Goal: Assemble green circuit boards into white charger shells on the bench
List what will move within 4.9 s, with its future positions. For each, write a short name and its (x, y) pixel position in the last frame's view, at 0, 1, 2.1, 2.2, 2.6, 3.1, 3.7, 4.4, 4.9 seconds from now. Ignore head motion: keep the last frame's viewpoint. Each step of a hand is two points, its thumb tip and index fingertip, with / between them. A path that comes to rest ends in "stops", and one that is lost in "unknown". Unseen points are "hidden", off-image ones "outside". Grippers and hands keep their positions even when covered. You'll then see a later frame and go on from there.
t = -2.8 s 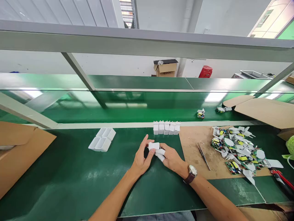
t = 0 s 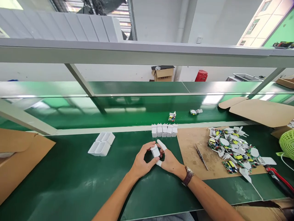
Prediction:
white charger with plug cap: (155, 151) (147, 134) (150, 131) stops
green circuit board with plug cap: (172, 117) (172, 117) (162, 112) (169, 111) (201, 139) (196, 139) stops
green circuit board with plug cap: (194, 112) (194, 112) (194, 112) (194, 112) (194, 112) (188, 130) (179, 156) (161, 157) (157, 158)
metal tweezers: (201, 156) (201, 156) (201, 156) (201, 156) (201, 156) (201, 156) (201, 156) (193, 154) (197, 155)
left hand: (155, 156)/(155, 146) (148, 135)/(144, 122) (162, 117)/(159, 110) (167, 115)/(164, 108) (203, 134)/(200, 123) unknown
right hand: (155, 160)/(156, 141) (153, 163)/(153, 146) (149, 163)/(152, 161) (150, 164)/(153, 161) (149, 164)/(151, 158) (149, 163)/(149, 160) (150, 183)/(151, 182) (200, 163)/(193, 154) (203, 152)/(196, 144)

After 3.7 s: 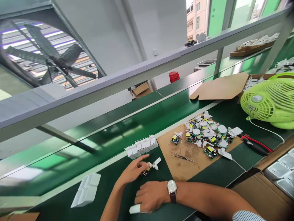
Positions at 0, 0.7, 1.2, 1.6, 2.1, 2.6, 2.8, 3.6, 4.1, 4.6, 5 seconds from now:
green circuit board with plug cap: (148, 169) (136, 177) (130, 181) (128, 182) (120, 189) (129, 180) (132, 178) (128, 183) (129, 175) (111, 173) (103, 178)
white charger shell: (87, 196) (87, 196) (87, 196) (87, 196) (87, 196) (87, 196) (89, 188) (127, 175) (134, 172) (133, 172) (132, 174)
metal tweezers: (183, 158) (175, 156) (179, 155) (182, 154) stops
left hand: (150, 164)/(150, 155) (138, 177)/(139, 167) (142, 180)/(142, 167) (142, 181)/(141, 167) (129, 176)/(126, 165) (82, 200)/(84, 202) (92, 188)/(93, 188) (127, 185)/(127, 181) (136, 181)/(129, 162) (134, 176)/(126, 162) (133, 176)/(127, 163)
right hand: (140, 210)/(142, 207) (182, 162)/(174, 156) (183, 150)/(175, 145) (180, 140)/(176, 138) (146, 180)/(137, 172) (148, 174)/(139, 168) (149, 174)/(139, 166) (149, 170)/(140, 163) (150, 169)/(140, 161) (144, 169)/(133, 159) (140, 173)/(128, 165)

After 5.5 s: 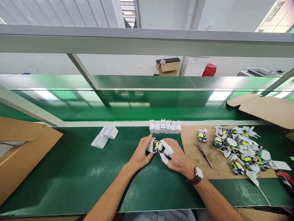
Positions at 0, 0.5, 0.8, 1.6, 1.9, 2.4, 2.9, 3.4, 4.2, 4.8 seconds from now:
white charger shell: (150, 147) (151, 147) (151, 147) (155, 148) (153, 147) (154, 145) (155, 148) stops
right hand: (165, 152)/(160, 140) (165, 152)/(160, 140) (164, 152)/(159, 140) (162, 153)/(161, 141) (161, 152)/(157, 145) (160, 151)/(155, 147) (161, 153)/(156, 147) (161, 153)/(155, 150) (159, 153)/(156, 148) (160, 155)/(158, 148)

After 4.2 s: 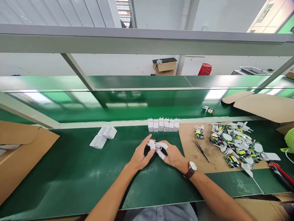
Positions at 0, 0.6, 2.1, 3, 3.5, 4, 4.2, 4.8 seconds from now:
white charger shell: (155, 145) (155, 146) (156, 146) (157, 147) (152, 143) (141, 124) (145, 124) (145, 125)
left hand: (152, 149)/(151, 135) (152, 148)/(152, 136) (159, 155)/(151, 136) (160, 154)/(159, 150) (153, 148)/(149, 143) (148, 128)/(142, 124) (149, 130)/(142, 116) (149, 127)/(143, 113)
right hand: (159, 150)/(155, 145) (159, 152)/(157, 145) (160, 143)/(156, 143) (155, 158)/(157, 136) (155, 158)/(156, 139) (170, 140)/(168, 131) (179, 132)/(181, 122) (178, 133)/(179, 123)

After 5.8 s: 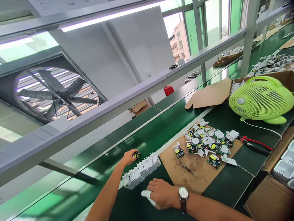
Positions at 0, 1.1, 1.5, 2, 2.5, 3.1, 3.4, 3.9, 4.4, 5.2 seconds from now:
green circuit board with plug cap: (136, 155) (133, 213) (133, 211) (136, 203) (133, 201) (124, 203) (121, 205) (123, 203) stops
white charger shell: hidden (95, 216) (134, 201) (138, 199) (136, 200) (137, 201) stops
left hand: (139, 157)/(137, 152) outside/(92, 215) (130, 211)/(129, 214) (136, 209)/(134, 192) (139, 211)/(135, 203) (138, 207)/(127, 189) (139, 207)/(129, 190) (139, 207)/(132, 189) stops
right hand: (153, 201)/(151, 199) (147, 211)/(139, 196) (148, 209)/(140, 193) (156, 202)/(143, 188) (153, 198)/(140, 186) (146, 199)/(136, 185) (145, 203)/(133, 190) stops

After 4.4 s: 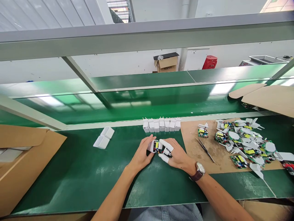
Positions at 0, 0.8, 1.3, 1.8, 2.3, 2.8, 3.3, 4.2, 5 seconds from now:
white charger shell: (151, 146) (151, 146) (151, 146) (153, 146) (156, 147) (156, 146) (156, 145) (157, 148) (158, 146)
left hand: (153, 150)/(154, 137) (153, 150)/(154, 136) (153, 150)/(154, 136) (157, 152)/(156, 137) (153, 146)/(152, 135) (152, 145)/(153, 135) (156, 151)/(150, 133) (157, 153)/(154, 137) (153, 155)/(147, 137)
right hand: (162, 153)/(158, 140) (162, 152)/(159, 139) (162, 152)/(158, 139) (160, 152)/(159, 140) (163, 148)/(158, 143) (161, 148)/(158, 145) (161, 151)/(154, 146) (161, 150)/(154, 144) (162, 150)/(160, 145)

